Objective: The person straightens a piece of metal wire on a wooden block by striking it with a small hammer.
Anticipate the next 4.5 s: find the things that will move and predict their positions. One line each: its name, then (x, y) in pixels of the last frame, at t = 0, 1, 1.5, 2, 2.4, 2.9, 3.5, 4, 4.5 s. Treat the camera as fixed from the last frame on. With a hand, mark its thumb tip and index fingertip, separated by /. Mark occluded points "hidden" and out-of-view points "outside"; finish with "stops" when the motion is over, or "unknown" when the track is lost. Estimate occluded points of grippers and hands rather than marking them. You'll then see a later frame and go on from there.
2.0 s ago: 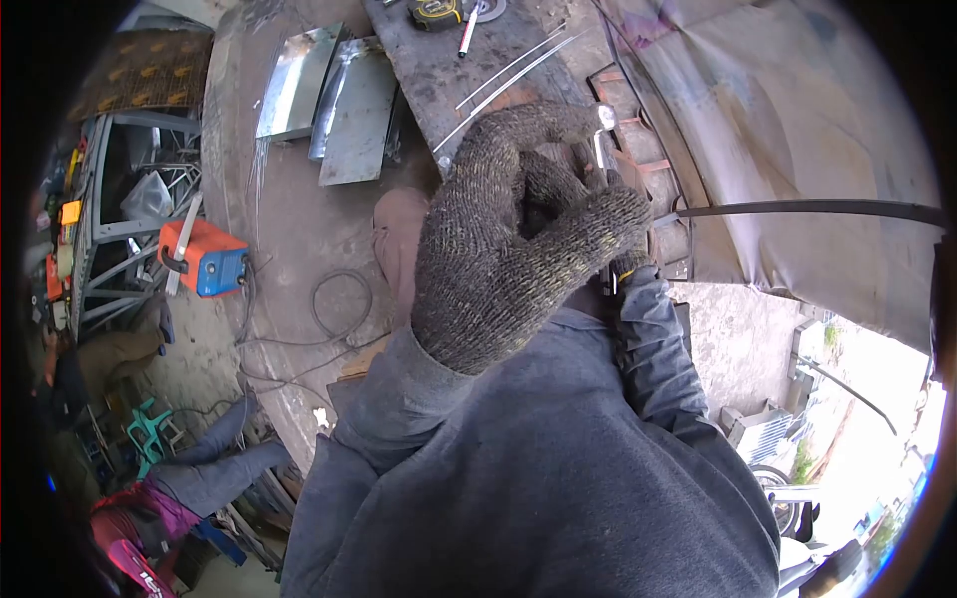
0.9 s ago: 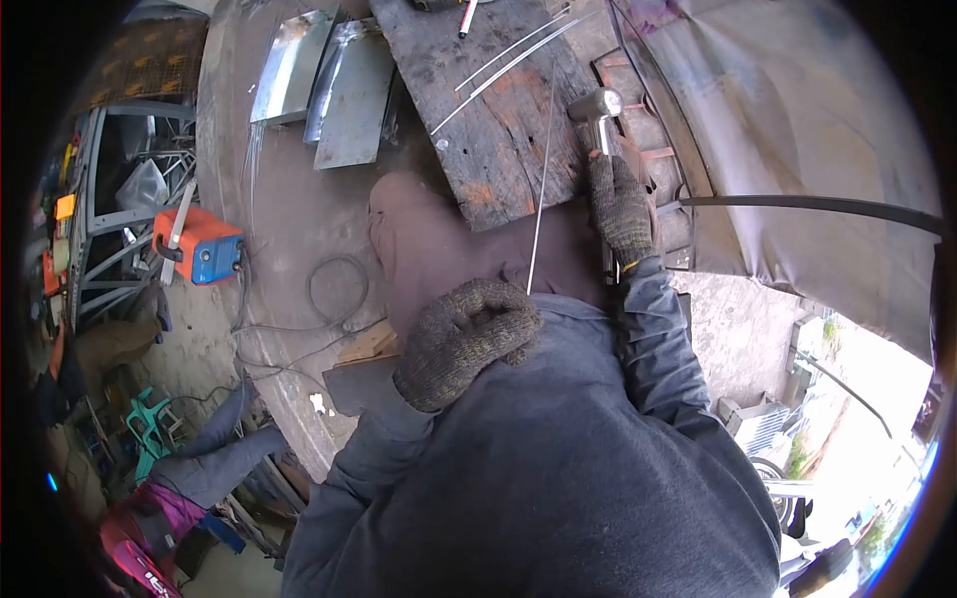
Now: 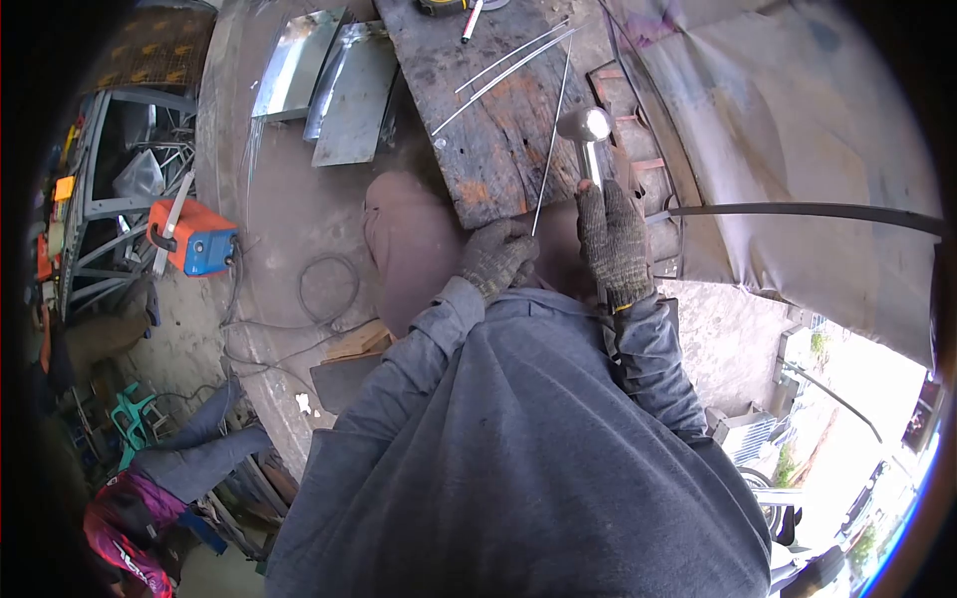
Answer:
small steel hammer: (594, 172) (573, 223) (574, 184) (582, 152) (590, 132) (570, 133) (568, 144) (577, 135) (604, 158)
stiff metal wire piece: (552, 145) (552, 139) (552, 135) (552, 140) (547, 149) (549, 150) (542, 162) (541, 164) (556, 161)
left hand: (535, 245)/(534, 242) (536, 240)/(537, 227) (534, 243)/(534, 236) (536, 248)/(534, 245) (528, 256)/(528, 254) (527, 262)/(524, 258) (516, 272)/(514, 268) (517, 274)/(513, 268) (521, 298)/(531, 256)
right hand: (583, 193)/(584, 197) (572, 244)/(575, 243) (569, 207)/(574, 216) (577, 174)/(585, 183) (574, 153)/(585, 147) (560, 148)/(572, 167) (561, 163)/(569, 179) (568, 145)/(577, 165) (591, 167)/(591, 178)

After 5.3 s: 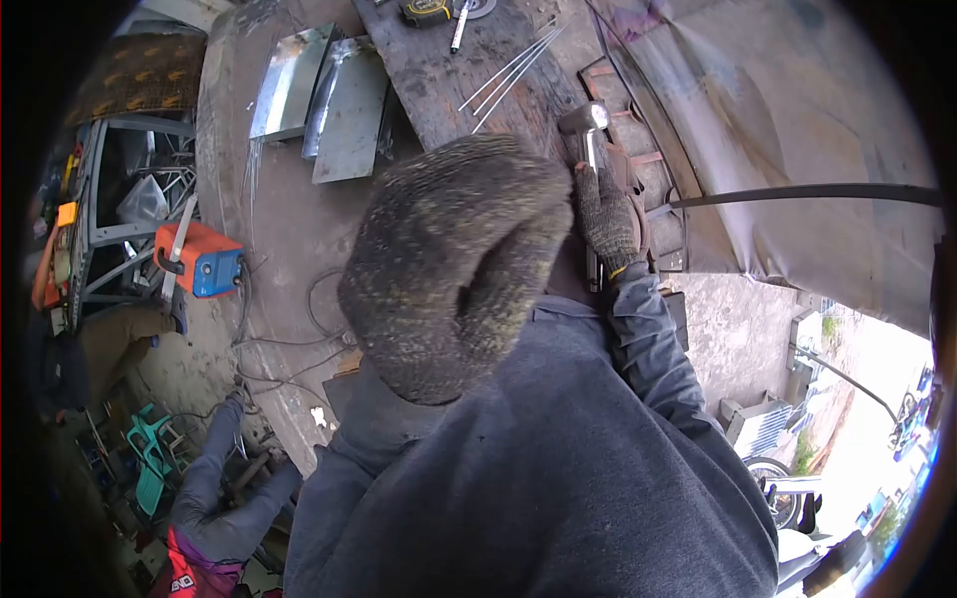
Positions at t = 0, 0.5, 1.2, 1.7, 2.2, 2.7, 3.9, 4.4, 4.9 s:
small steel hammer: (591, 160) (584, 163) (558, 189) stops
stiff metal wire piece: (461, 176) (432, 181) (362, 118) (342, 196) (350, 229) (364, 227) (396, 245) (368, 219) (515, 106)
left hand: (440, 241)/(431, 188) (322, 274)/(320, 265) (168, 214)/(167, 181) (165, 252)/(154, 212) (149, 265)/(146, 233) (166, 269)/(159, 230) (180, 280)/(167, 226) (193, 222)/(192, 167) (461, 68)/(454, 57)
right hand: (584, 177)/(587, 171) (574, 182)/(585, 174) (523, 162)/(536, 119) (515, 217)/(515, 179) (489, 249)/(494, 228) (499, 245)/(495, 235) (502, 264)/(492, 252) (505, 264)/(501, 251) (595, 224)/(579, 239)

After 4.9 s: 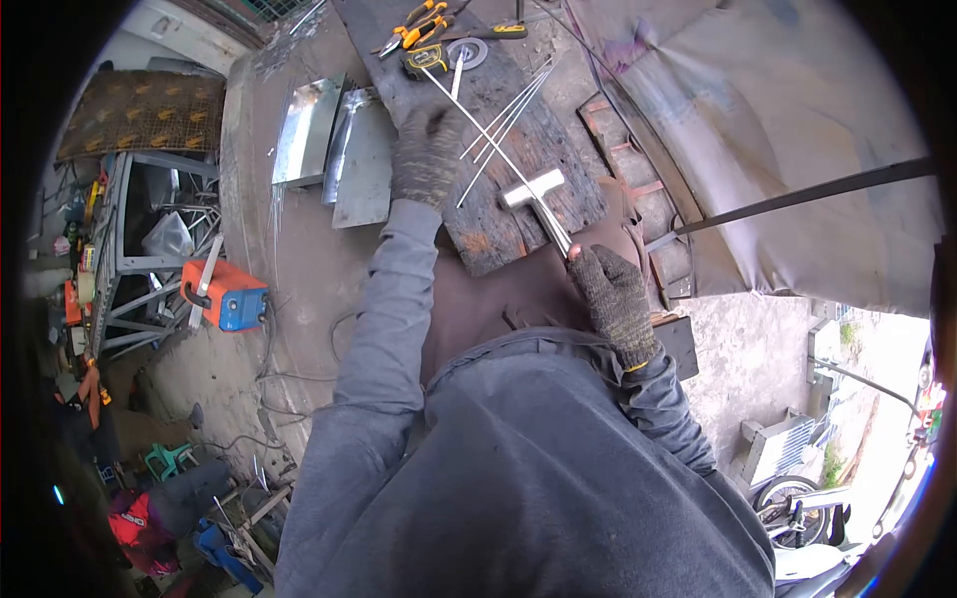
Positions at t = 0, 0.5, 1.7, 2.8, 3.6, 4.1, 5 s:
small steel hammer: (550, 223) (550, 223) (550, 223) (550, 223) (550, 224) (557, 198) (548, 223)
stiff metal wire piece: (501, 154) (600, 173) (572, 171) (458, 166) hidden hidden (474, 211)
bunch of thin metal wires: (505, 124) (500, 88) (471, 89) (457, 97) stops
left hand: (453, 121)/(448, 111) (451, 122)/(453, 112) (452, 132)/(437, 110) (406, 149)/(417, 129) (457, 202)/(408, 178) (488, 220)/(440, 181) (488, 321)/(496, 324)
right hand: (580, 256)/(569, 271) (632, 270)/(619, 291) (617, 267)/(610, 285) (574, 227)/(572, 220) (550, 244)/(566, 215) stops

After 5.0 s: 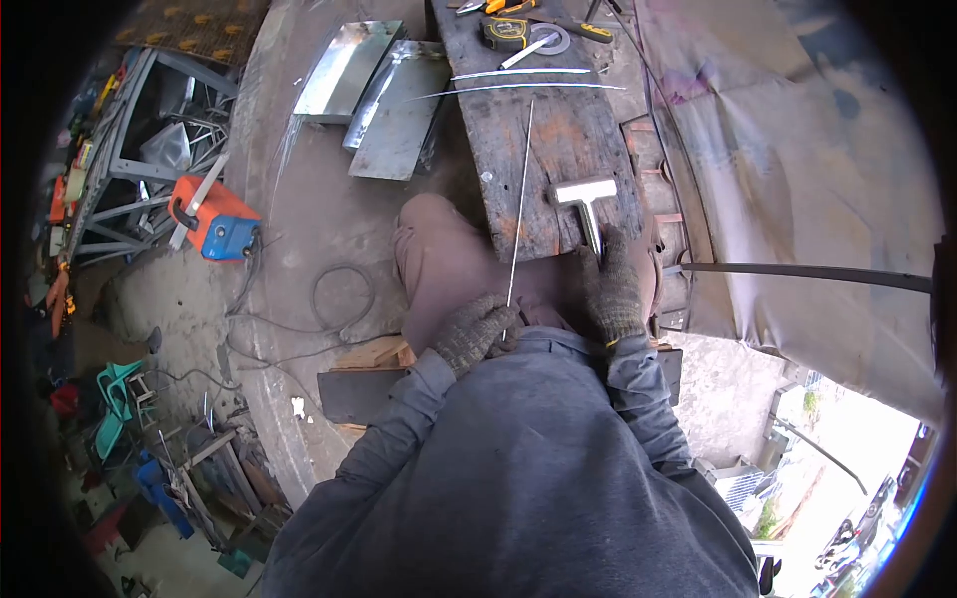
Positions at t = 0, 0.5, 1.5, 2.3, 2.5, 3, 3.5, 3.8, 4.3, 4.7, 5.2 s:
small steel hammer: (592, 230) (613, 142) (597, 145) (580, 139) (596, 174) (583, 141) (600, 176) (601, 160) (586, 149) (595, 163) (594, 176)
stiff metal wire piece: (523, 197) (549, 212) (537, 206) stops
right hand: (586, 250)/(605, 231) (603, 161)/(602, 176) (592, 159)/(589, 165) (578, 153)/(582, 165) (591, 180)/(590, 193) (580, 152)/(583, 163) (600, 185)/(596, 197) (601, 169)/(600, 179) (578, 171)/(588, 171) (592, 175)/(594, 185) (592, 181)/(593, 197)

